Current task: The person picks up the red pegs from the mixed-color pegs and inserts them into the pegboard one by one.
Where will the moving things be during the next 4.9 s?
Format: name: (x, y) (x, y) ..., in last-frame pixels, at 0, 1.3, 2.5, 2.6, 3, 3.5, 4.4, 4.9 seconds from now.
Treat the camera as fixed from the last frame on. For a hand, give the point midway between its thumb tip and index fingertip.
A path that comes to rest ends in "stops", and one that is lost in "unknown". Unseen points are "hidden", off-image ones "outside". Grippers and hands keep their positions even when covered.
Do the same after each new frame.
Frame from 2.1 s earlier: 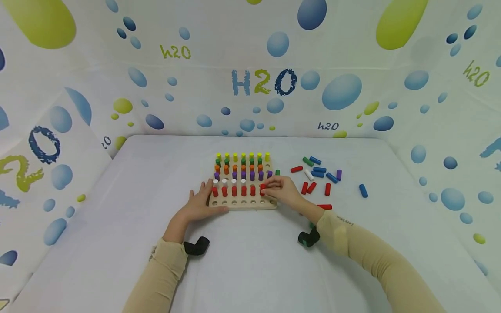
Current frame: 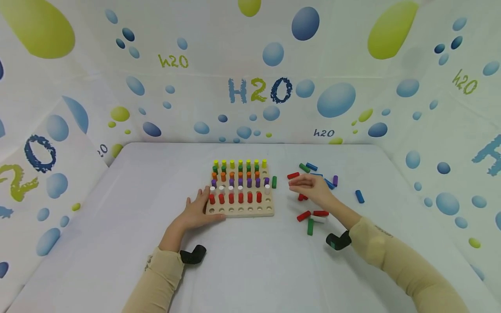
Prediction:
red peg: (304, 216) (304, 216) (302, 217) (302, 216) (300, 211) (301, 204) (298, 197) (290, 197)
right hand: (284, 185) (293, 208) (293, 221) (293, 221) (291, 215) (295, 206) (293, 194) (285, 195)

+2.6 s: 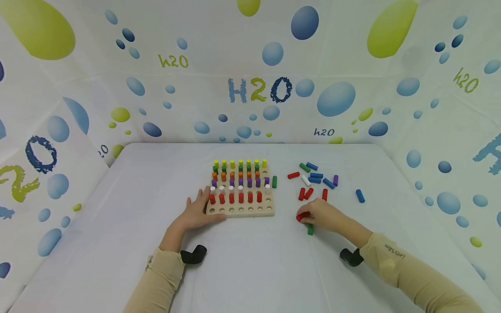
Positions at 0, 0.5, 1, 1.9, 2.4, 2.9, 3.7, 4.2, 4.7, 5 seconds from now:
red peg: (302, 216) (300, 211) (301, 204) (298, 196) (290, 197) (281, 197) (270, 196) stops
right hand: (293, 221) (291, 214) (295, 206) (293, 194) (285, 195) (275, 195) (265, 195) stops

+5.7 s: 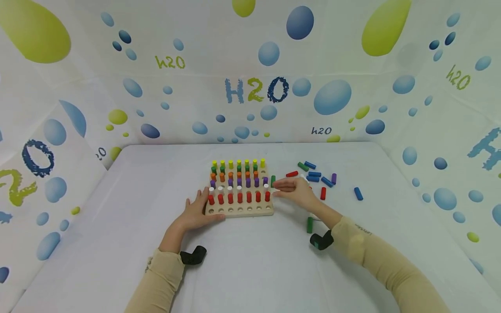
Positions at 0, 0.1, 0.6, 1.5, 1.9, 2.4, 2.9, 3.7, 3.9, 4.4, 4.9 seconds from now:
right hand: (268, 189) (270, 187) (275, 182) (281, 173) (283, 169) (282, 171) (283, 176) (281, 181) (282, 179) (286, 175) (286, 174)

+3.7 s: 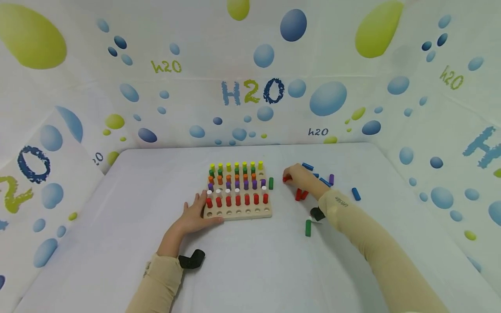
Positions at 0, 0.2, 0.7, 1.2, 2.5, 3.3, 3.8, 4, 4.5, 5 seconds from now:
red peg: (287, 177) (287, 177) (290, 174) (290, 176) (269, 181) (245, 187) (226, 196) (220, 200) (211, 205) (209, 208)
right hand: (278, 181) (279, 180) (283, 175) (283, 174) (262, 179) (239, 186) (220, 195) (214, 200) (206, 206) (203, 209)

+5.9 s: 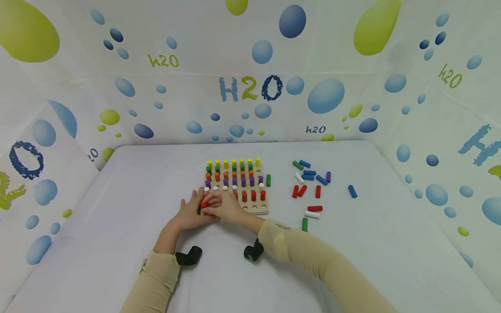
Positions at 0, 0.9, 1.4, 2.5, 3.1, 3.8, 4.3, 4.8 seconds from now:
right hand: (198, 206) (200, 203) (207, 201) (245, 196) (270, 191) (294, 183) (297, 186) (294, 190)

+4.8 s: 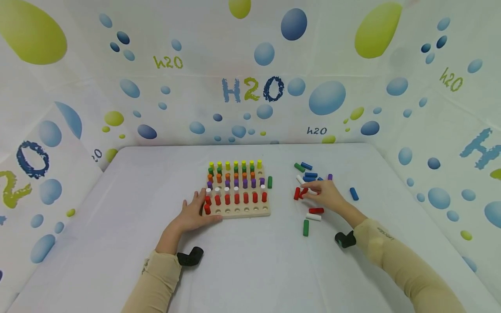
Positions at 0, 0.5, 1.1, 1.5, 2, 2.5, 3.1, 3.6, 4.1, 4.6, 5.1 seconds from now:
red peg: (304, 192) (303, 193) (304, 194) (305, 194) (305, 188) (304, 186) (294, 183) (280, 183) (265, 182) (251, 183) (238, 185)
right hand: (295, 191) (295, 195) (296, 201) (296, 197) (298, 189) (298, 183) (288, 180) (274, 180) (259, 179) (245, 180) (231, 182)

